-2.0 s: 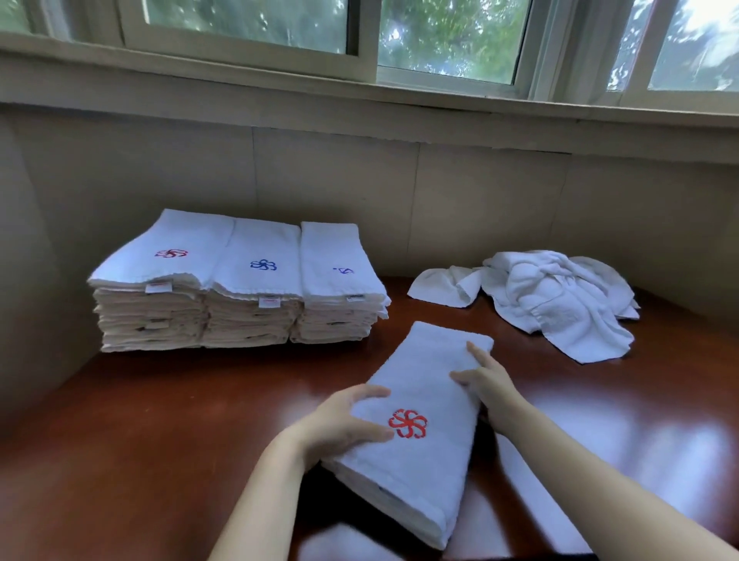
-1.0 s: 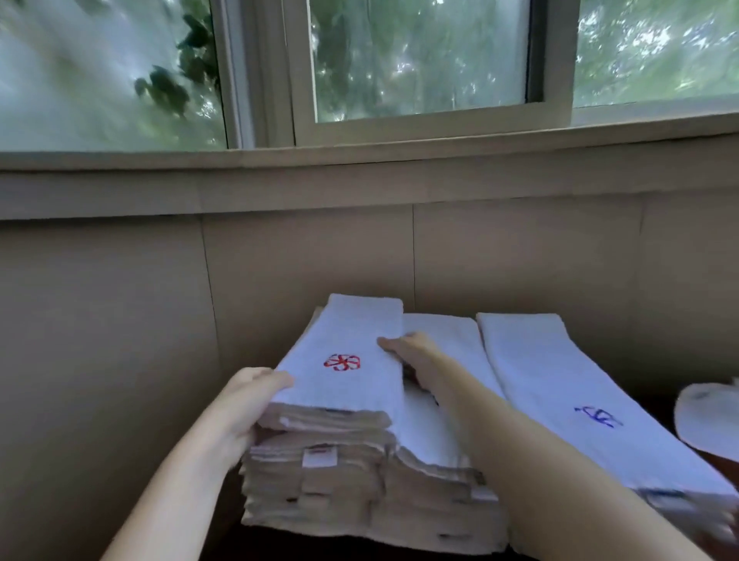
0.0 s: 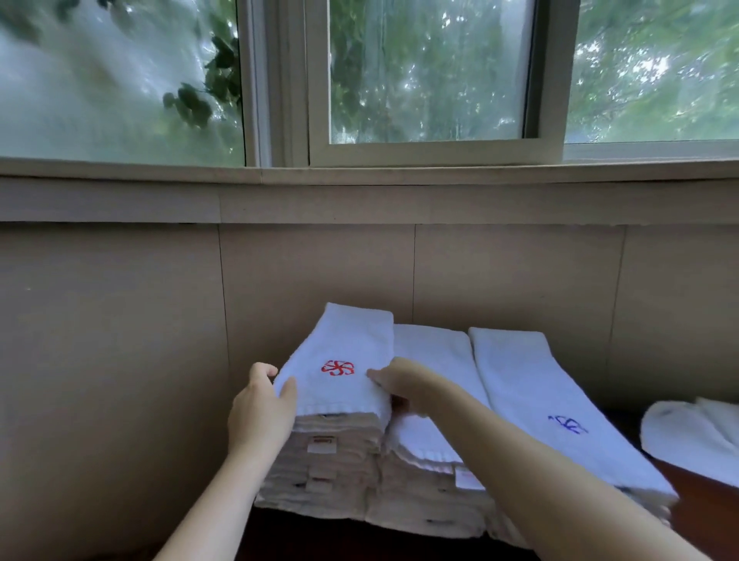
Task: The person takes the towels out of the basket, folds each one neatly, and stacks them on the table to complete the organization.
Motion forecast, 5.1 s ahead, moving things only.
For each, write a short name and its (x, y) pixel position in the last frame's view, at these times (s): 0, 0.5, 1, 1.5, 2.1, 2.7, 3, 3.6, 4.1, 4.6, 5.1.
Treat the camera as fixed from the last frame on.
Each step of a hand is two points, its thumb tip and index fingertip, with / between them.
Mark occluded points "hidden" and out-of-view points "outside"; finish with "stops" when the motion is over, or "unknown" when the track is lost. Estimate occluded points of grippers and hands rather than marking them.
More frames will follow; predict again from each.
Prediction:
white towel with red flower: (341, 364) (332, 352) stops
white towel with red flower: (691, 440) (691, 440) (691, 440) outside outside outside outside outside outside outside outside
left hand: (283, 377)/(275, 375) (520, 434)/(509, 403) outside outside outside outside outside outside outside outside outside
right hand: (371, 370)/(375, 387) (684, 548)/(677, 549) outside outside outside unknown

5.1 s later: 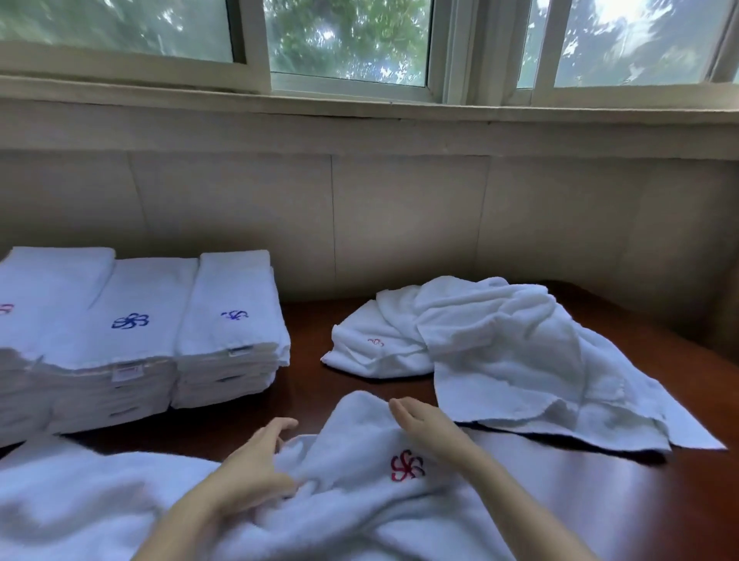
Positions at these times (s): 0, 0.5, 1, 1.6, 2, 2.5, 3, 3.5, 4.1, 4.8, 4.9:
white towel with red flower: (318, 492) (267, 492) outside (206, 537) (68, 354) outside outside outside (217, 557) (200, 511) (207, 517)
left hand: (294, 486)/(307, 444) (198, 406)/(171, 411) outside outside outside outside outside (161, 526)/(154, 484) (49, 461)/(63, 449) outside outside
right hand: (386, 401)/(388, 425) (403, 346)/(419, 366) (401, 542)/(410, 542) (322, 405)/(341, 402) (461, 163)/(442, 166) (369, 559)/(365, 514) (323, 555)/(324, 529) (334, 516)/(355, 466) (352, 436)/(351, 446) (361, 348)/(356, 343) (369, 377)/(368, 369)

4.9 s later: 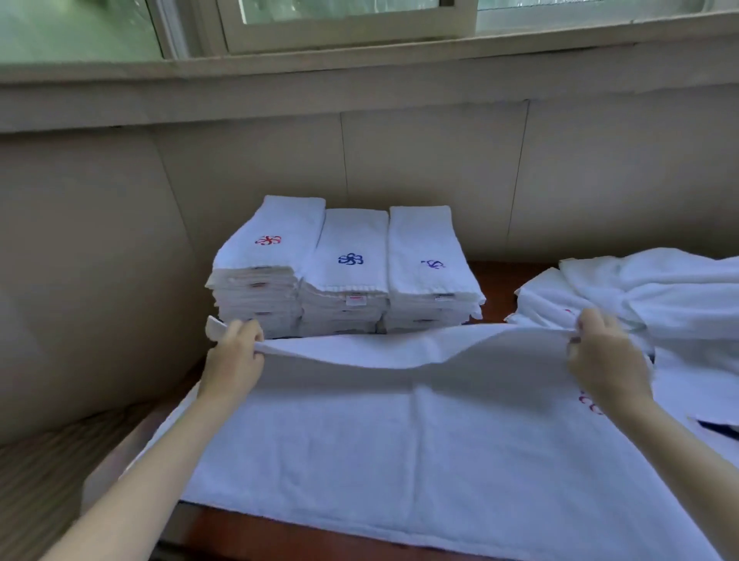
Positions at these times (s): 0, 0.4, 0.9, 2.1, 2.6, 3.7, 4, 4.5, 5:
white towel with red flower: (421, 428) (426, 442) (422, 444) (419, 447) (419, 447) (405, 399) (403, 404) (430, 436) (432, 441)
left hand: (248, 351)/(256, 345) (233, 390)/(222, 372) (225, 397)/(204, 375) (294, 377)/(296, 352) outside/(300, 519) (193, 366)/(186, 365) (353, 375)/(339, 366) (384, 396)/(377, 370) (432, 413)/(437, 386)
right hand: (591, 344)/(589, 336) (635, 436)/(621, 427) (638, 452)/(626, 454) (601, 410)/(607, 392) (456, 557)/(449, 503) (484, 354)/(495, 363) (521, 383)/(516, 369) outside (646, 461)/(627, 445)

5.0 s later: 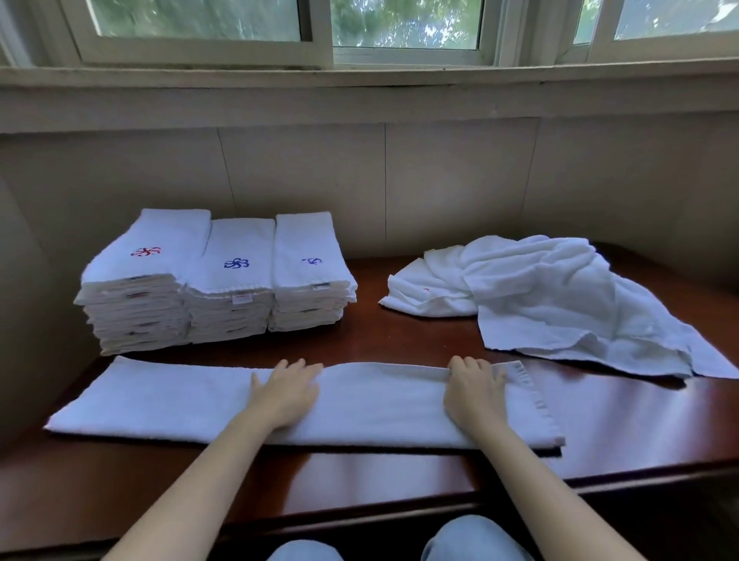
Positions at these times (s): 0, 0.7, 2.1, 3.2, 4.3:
white towel with red flower: (318, 405) (313, 409) (324, 405) (346, 405) (431, 396)
left hand: (313, 380)/(319, 360) (365, 429)/(373, 390) (328, 412)/(335, 381) (178, 349)/(173, 332) (351, 390)/(324, 387)
right hand: (461, 380)/(452, 373) (473, 370)/(497, 369) (371, 377)/(366, 354) (277, 368)/(281, 362) (538, 385)/(538, 380)

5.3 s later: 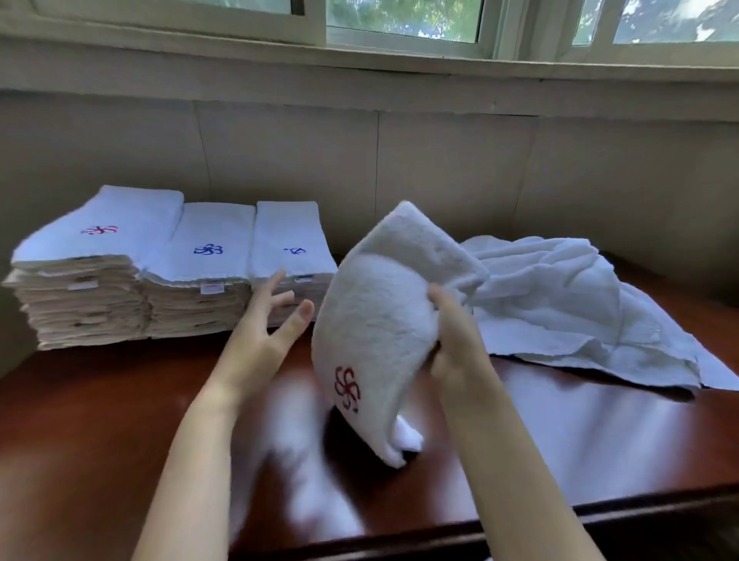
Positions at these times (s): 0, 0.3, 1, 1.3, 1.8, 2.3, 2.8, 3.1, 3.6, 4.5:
white towel with red flower: (381, 324) (368, 394) (364, 408) (360, 417) (235, 189) (210, 237) (202, 232) (208, 226) (198, 227) (204, 221)
left hand: (310, 299)/(292, 266) (309, 393)/(299, 387) (317, 426)/(303, 408) (331, 437)/(354, 386) (190, 202)/(190, 175) (155, 250)/(165, 235) (161, 298)/(167, 270) (156, 249)/(167, 233) (180, 257)/(174, 252) (433, 331)/(438, 317)
right hand: (423, 286)/(411, 288) (451, 358)/(467, 355) (414, 357)/(458, 337) (411, 368)/(415, 331) (282, 146)/(282, 110) (236, 231)/(243, 219) (221, 218)/(228, 211) (230, 217)/(229, 202) (211, 232)/(217, 233) (518, 351)/(524, 344)

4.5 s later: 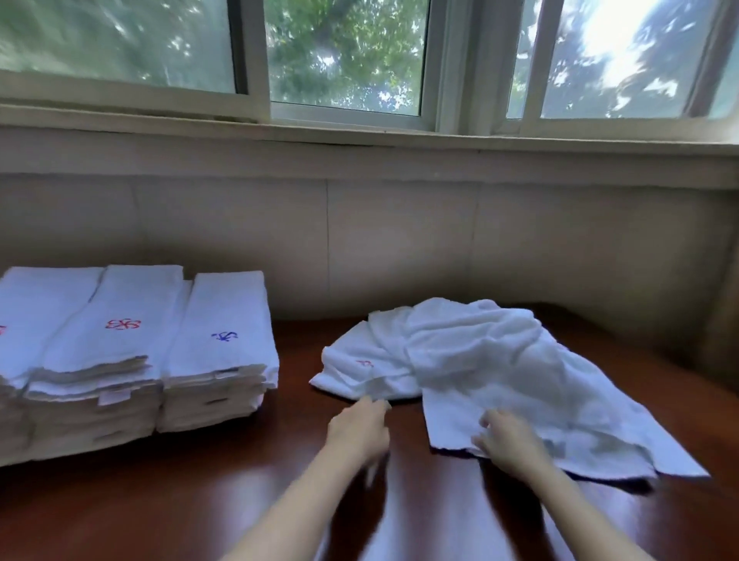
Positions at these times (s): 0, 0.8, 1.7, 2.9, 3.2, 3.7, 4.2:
white towel with blue flower: (485, 370) (401, 437) (285, 517) (181, 424) (160, 440) outside outside
left hand: (380, 425)/(387, 405) outside outside/(167, 509) outside outside outside outside
right hand: (474, 439)/(482, 428) (440, 505)/(431, 433) (345, 548)/(357, 499) (368, 308)/(360, 308) (400, 413)/(408, 408) outside/(358, 514) outside

